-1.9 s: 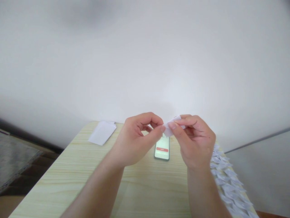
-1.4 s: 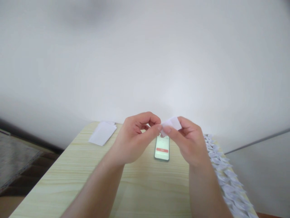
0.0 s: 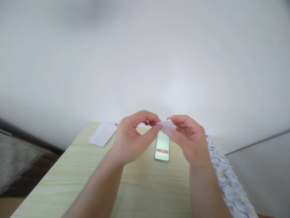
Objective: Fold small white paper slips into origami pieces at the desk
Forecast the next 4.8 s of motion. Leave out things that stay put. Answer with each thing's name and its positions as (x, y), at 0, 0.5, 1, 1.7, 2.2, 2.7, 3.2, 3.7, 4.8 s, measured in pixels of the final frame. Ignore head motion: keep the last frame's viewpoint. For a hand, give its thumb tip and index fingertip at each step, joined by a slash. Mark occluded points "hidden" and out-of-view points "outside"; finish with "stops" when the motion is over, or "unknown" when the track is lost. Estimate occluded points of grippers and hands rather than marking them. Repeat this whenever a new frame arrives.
small folded white paper: (167, 126) (167, 134) (168, 133) (166, 131) (168, 129) (166, 130) (163, 123) (161, 120) (164, 130)
left hand: (160, 126)/(160, 126) (160, 129)/(161, 130) (161, 130)/(162, 131) (163, 129)/(162, 131) (165, 129)/(164, 137) (161, 123)/(158, 133) (157, 121)/(154, 128) (155, 120)/(153, 124) (161, 128)/(157, 132)
right hand: (168, 128)/(169, 121) (170, 130)/(169, 129) (171, 130)/(170, 128) (168, 128)/(168, 130) (166, 130)/(166, 132) (172, 123)/(167, 126) (167, 126)/(164, 117) (166, 127)/(162, 115) (163, 129)/(167, 133)

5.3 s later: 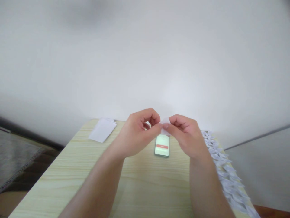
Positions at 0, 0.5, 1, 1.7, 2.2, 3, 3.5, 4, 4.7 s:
small folded white paper: (165, 125) (164, 126) (162, 125) (161, 132) (158, 132) (161, 132) (163, 129) (165, 170) (166, 207)
left hand: (160, 125)/(158, 128) (159, 122)/(156, 124) (163, 121)/(160, 126) (163, 121)/(158, 130) (161, 120)/(156, 128) (165, 123)/(161, 129) (164, 120)/(160, 125) (165, 160)/(160, 165) outside/(164, 205)
right hand: (164, 124)/(164, 127) (166, 122)/(164, 125) (164, 127)/(163, 126) (165, 127)/(163, 134) (163, 129)/(162, 131) (165, 127)/(166, 130) (166, 126)/(169, 133) (172, 169)/(175, 175) (172, 204)/(176, 209)

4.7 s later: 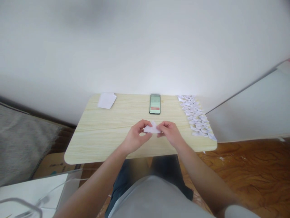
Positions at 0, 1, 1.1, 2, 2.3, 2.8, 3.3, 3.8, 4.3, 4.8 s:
small folded white paper: (153, 128) (152, 128) (152, 128) (155, 131) (155, 130) (154, 129) (158, 124) (154, 126) (153, 131) (153, 130)
left hand: (153, 134)/(152, 127) (151, 132)/(149, 131) (151, 130)/(150, 131) (154, 132)/(151, 128) (153, 130)/(151, 134) (150, 129)/(150, 135) (155, 130)/(153, 135) (153, 127)/(154, 125) (149, 134)/(151, 135) (150, 132)/(149, 132)
right hand: (156, 127)/(159, 130) (155, 136)/(155, 128) (156, 134)/(155, 129) (156, 132)/(163, 131) (157, 131)/(161, 124) (159, 129)/(164, 135) (157, 125)/(157, 125) (157, 128)/(156, 130) (156, 135)/(154, 136) (156, 131)/(158, 133)

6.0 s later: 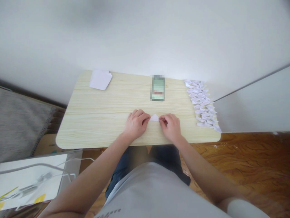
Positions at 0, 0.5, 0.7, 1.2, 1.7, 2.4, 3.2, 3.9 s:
left hand: (148, 119)/(150, 119) (152, 120)/(151, 120) (152, 120)/(151, 119) (152, 119)/(152, 119) (148, 119)/(152, 117) (153, 118)/(155, 119) (155, 121)/(154, 121) (154, 119)/(155, 118)

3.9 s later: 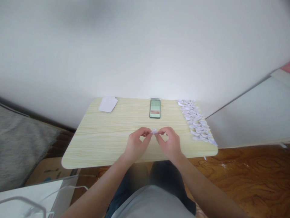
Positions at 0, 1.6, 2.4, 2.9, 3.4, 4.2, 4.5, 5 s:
small folded white paper: (154, 131) (153, 72) (154, 69) (153, 72) (155, 77) (154, 79) (156, 76) (156, 77)
left hand: (151, 134)/(152, 134) (149, 68)/(151, 68) (150, 70)/(152, 66) (149, 72)/(152, 66) (153, 77)/(155, 74) (152, 75)/(153, 77) stops
right hand: (158, 134)/(158, 134) (154, 79)/(152, 73) (155, 73)/(148, 72) (152, 78)/(154, 79) (154, 80)/(154, 74) (155, 77)/(156, 80) (157, 77)/(157, 78) (156, 80)/(156, 80)

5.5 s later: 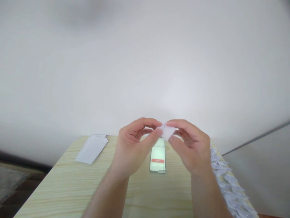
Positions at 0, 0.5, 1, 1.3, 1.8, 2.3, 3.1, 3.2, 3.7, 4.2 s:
small folded white paper: (166, 131) (165, 134) (168, 134) (168, 133) (165, 137) (162, 128) (163, 141) (164, 141) (166, 137) (166, 139)
left hand: (163, 131)/(162, 126) (165, 137)/(166, 132) (163, 134)/(169, 134) (165, 134)/(168, 132) (165, 133)/(163, 136) (162, 131)/(160, 120) (160, 130)/(162, 133) (161, 130)/(163, 133) (164, 143)/(163, 138) (162, 140)/(162, 138)
right hand: (169, 136)/(168, 126) (169, 133)/(175, 127) (170, 131)/(169, 127) (171, 131)/(171, 129) (168, 135)/(169, 138) (166, 132)/(168, 139) (169, 145)/(167, 136) (169, 144)/(168, 137) (170, 142)/(171, 136) (171, 141)/(172, 139)

